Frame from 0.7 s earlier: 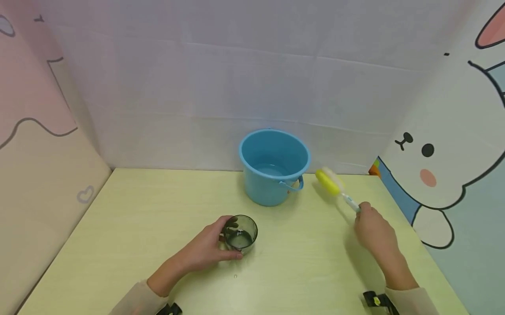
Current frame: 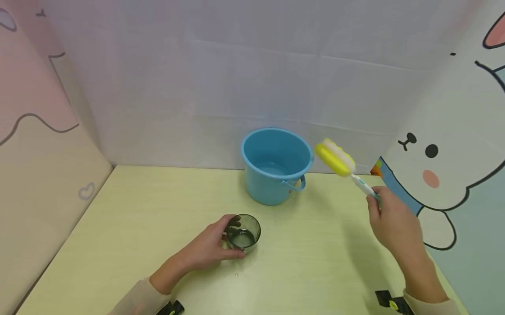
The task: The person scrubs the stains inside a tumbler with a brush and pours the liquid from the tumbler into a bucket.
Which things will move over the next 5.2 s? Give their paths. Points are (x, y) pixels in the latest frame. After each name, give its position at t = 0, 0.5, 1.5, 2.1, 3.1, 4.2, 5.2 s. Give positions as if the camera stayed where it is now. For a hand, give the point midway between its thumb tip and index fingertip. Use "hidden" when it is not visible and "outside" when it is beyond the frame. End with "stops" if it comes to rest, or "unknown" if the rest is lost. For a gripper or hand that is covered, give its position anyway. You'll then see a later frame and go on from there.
yellow sponge brush with teal handle: (363, 186) (337, 185) (303, 208) (290, 211) (266, 211) stops
smoky glass tumbler: (244, 234) (247, 235) (254, 238) stops
left hand: (241, 235) (244, 236) (251, 238) stops
right hand: (368, 196) (349, 198) (317, 209) (304, 205) (273, 206) stops

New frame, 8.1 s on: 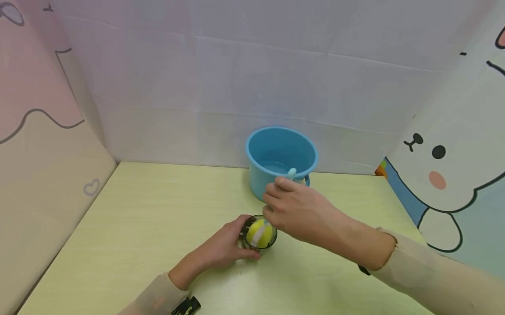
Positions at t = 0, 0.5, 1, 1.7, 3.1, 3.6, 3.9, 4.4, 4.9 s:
yellow sponge brush with teal handle: (271, 211) (271, 209) (275, 208) (280, 210) (277, 208) (279, 204) (282, 202) (287, 201) (292, 204)
right hand: (279, 209) (280, 205) (283, 204) (289, 206) (285, 205) (287, 200) (291, 198) (297, 199) (301, 202)

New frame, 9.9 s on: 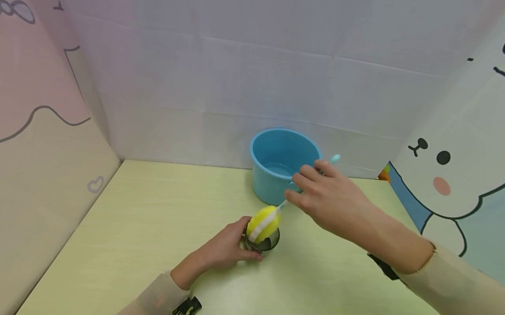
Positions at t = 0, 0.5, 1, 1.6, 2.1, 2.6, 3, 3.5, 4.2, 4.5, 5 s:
yellow sponge brush with teal handle: (287, 202) (294, 198) (301, 200) (306, 206) (312, 207) (320, 203) (327, 201) (333, 204) (335, 214) (332, 218) (324, 223)
right hand: (297, 199) (303, 195) (310, 196) (313, 201) (325, 202) (337, 199) (340, 202) (347, 207) (344, 218) (338, 221) (331, 225)

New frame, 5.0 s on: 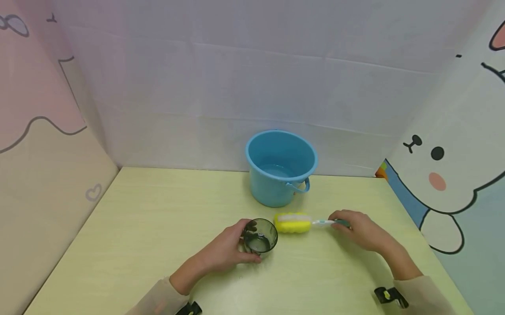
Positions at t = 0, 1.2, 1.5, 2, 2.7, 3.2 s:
right hand: (329, 224) (326, 228) (325, 222) (328, 194) (327, 154) (316, 145)

